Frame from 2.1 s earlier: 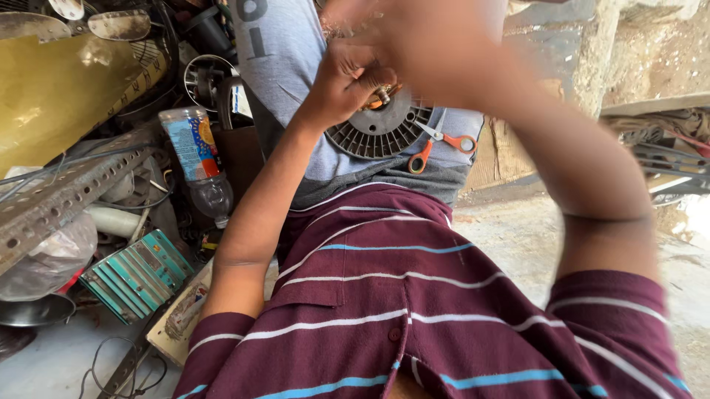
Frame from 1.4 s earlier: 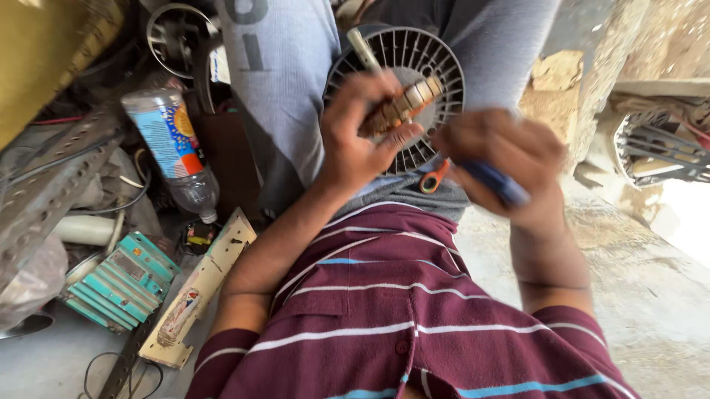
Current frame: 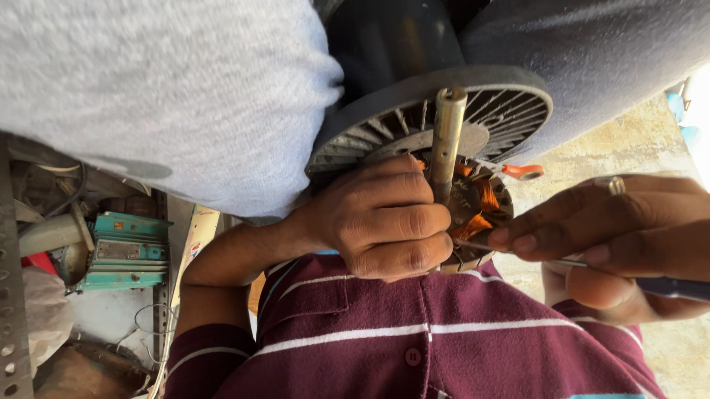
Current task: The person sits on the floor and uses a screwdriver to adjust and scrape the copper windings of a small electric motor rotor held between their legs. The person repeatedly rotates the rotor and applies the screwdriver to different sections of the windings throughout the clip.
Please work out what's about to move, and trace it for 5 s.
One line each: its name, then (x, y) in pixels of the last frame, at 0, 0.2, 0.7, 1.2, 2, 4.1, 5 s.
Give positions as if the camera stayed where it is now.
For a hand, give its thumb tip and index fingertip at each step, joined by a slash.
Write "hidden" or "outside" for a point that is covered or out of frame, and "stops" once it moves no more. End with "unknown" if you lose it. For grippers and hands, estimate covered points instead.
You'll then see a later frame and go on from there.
motor rotor with copper windings and shaft: (455, 213) (452, 214) (448, 219) (444, 218) (467, 262) (471, 263) (485, 262)
blue-handled screwdriver: (610, 273) (606, 271) (583, 335) (556, 372) (584, 397) hidden (540, 320)
left hand: (445, 248)/(445, 245) (440, 241)/(444, 244) (438, 259)/(444, 245) (441, 252)/(443, 233) (495, 271)/(480, 260) (485, 299)/(486, 225) (487, 249)/(493, 275)
right hand: (564, 262)/(580, 253) (605, 277)/(621, 260) (513, 335)/(558, 307) (462, 336)/(505, 319) outside outside (539, 344)/(540, 298)

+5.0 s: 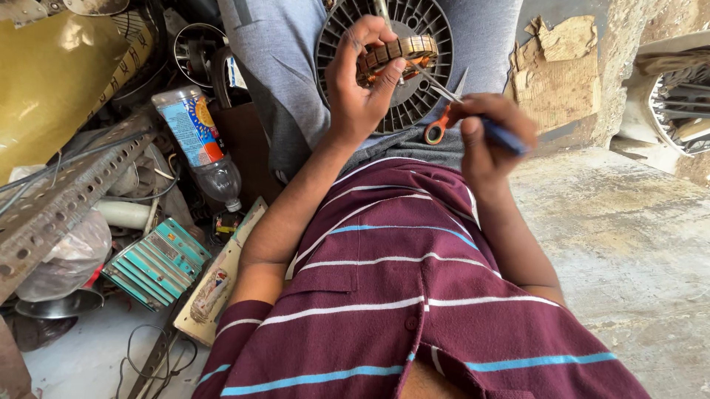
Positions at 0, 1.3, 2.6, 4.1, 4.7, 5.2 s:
motor rotor with copper windings and shaft: (397, 55) (392, 53) (390, 50) (381, 71) stops
blue-handled screwdriver: (466, 109) (429, 112) (429, 97) (417, 19) (420, 24) (422, 27)
left hand: (403, 60)/(385, 27) (397, 59)/(377, 24) (390, 57)/(381, 36) (413, 47)/(405, 38) (409, 46)/(403, 40) (409, 54)/(402, 44)
right hand: (469, 119)/(467, 107) (418, 126)/(424, 117) (414, 100)/(409, 84) (400, 47)/(396, 18) unknown

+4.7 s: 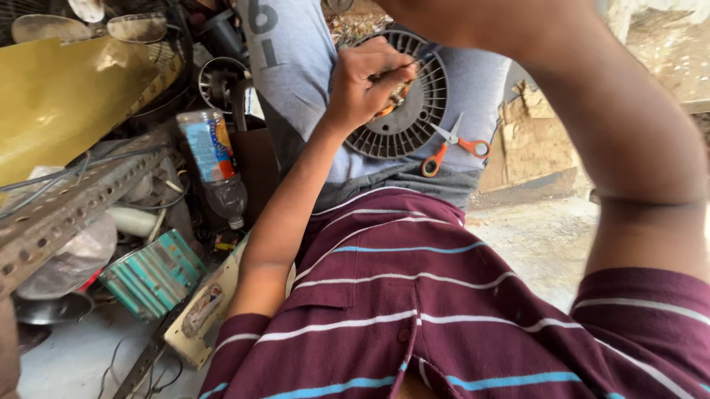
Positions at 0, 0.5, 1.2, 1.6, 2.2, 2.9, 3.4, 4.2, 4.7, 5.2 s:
motor rotor with copper windings and shaft: (390, 93) (388, 95) (391, 79) (389, 74) (388, 65) (381, 82) (388, 99) (382, 91) (397, 94) (393, 91)
blue-handled screwdriver: (424, 54) (426, 57) (446, 72) (434, 126) (422, 100) (417, 59) (424, 54) (436, 45) (555, 92) (497, 69)
left hand: (413, 75)/(409, 70) (413, 81)/(408, 73) (402, 88)/(376, 54) (404, 91)/(377, 61) (402, 92)/(374, 61) (412, 80)/(407, 73) (410, 76)/(409, 70) (405, 90)/(386, 61) (412, 103)/(397, 86) (401, 101)/(393, 93)

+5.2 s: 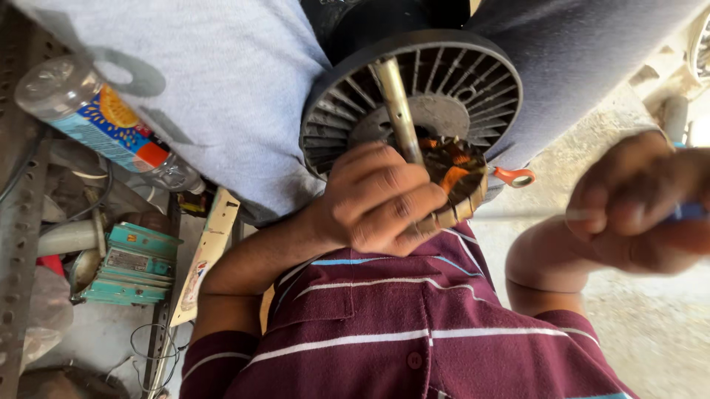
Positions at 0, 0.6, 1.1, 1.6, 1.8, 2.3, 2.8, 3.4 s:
motor rotor with copper windings and shaft: (437, 184) (426, 177) (417, 174) (425, 177) (425, 178) (416, 185) (419, 197) (440, 240)
blue-handled screwdriver: (638, 213) (608, 305) (608, 263) (496, 266) (458, 287) (509, 269) (538, 240) (581, 218)
left hand: (450, 221)/(438, 192) (428, 194)/(438, 191) (427, 191)/(435, 186) (430, 203)/(435, 185) (436, 208)/(436, 184) (438, 204)/(427, 184) (452, 217)/(436, 180) (472, 238)/(426, 197)
right hand: (704, 241)/(675, 216) (580, 294)/(605, 295) (570, 265)/(644, 297) (431, 269)/(475, 245) (403, 268)/(441, 239) (404, 227)/(447, 233) (491, 248)/(479, 202) (519, 262)/(459, 213)

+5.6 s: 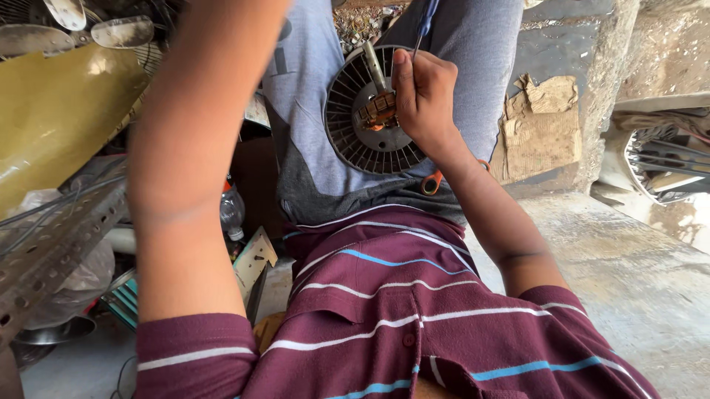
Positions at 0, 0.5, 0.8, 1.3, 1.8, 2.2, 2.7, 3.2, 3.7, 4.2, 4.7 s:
motor rotor with copper windings and shaft: (384, 107) (383, 110) (380, 97) (386, 104) (379, 107) (370, 104) (364, 103) (363, 106) (367, 101) (373, 97) (376, 95)
blue-handled screwdriver: (419, 39) (416, 40) (409, 34) (411, 48) (505, 82) (438, 74) (418, 81) (416, 50) (446, 30) (439, 41) (426, 35)
right hand: (401, 53)/(405, 85) (397, 56)/(407, 87) (396, 60)/(408, 92) (400, 49)/(402, 74) (489, 91)/(492, 86) (408, 93)/(427, 89) (388, 106)/(405, 92) (394, 68)/(401, 75) (434, 39)/(439, 51) (429, 47)/(431, 70) (389, 48)/(403, 58)

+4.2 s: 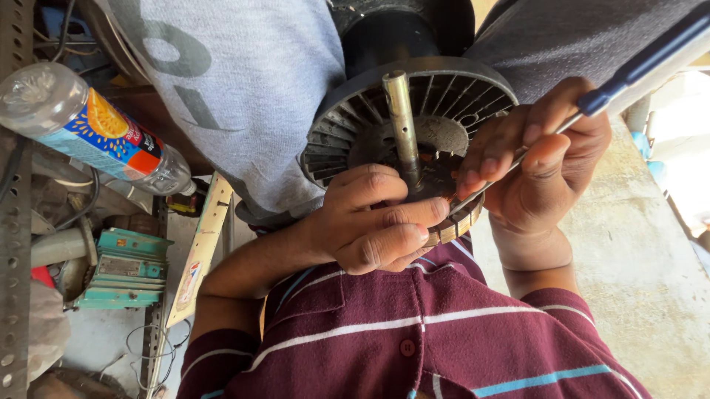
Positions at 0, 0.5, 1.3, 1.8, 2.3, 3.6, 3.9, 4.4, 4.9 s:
motor rotor with copper windings and shaft: (428, 199) (434, 198) (434, 197) (433, 193) (431, 191) (418, 184) stops
blue-handled screwdriver: (582, 111) (595, 257) (620, 120) (585, 98) (600, 125) (602, 181) (602, 177) (601, 164) (587, 154)
left hand: (443, 238)/(418, 232) (455, 237)/(424, 226) (458, 241)/(436, 228) (462, 241)/(430, 231) (459, 245)/(426, 234) (443, 228)/(409, 225) (438, 231)/(409, 226) (434, 228)/(419, 224) (439, 224)/(418, 221)
right hand: (561, 146)/(534, 141) (506, 227)/(518, 217) (573, 163)/(552, 149) (541, 149)/(530, 139) (534, 156)/(527, 158) (543, 197)/(545, 172) (541, 197)/(548, 174) (558, 194)/(552, 165) (521, 183)/(526, 162)

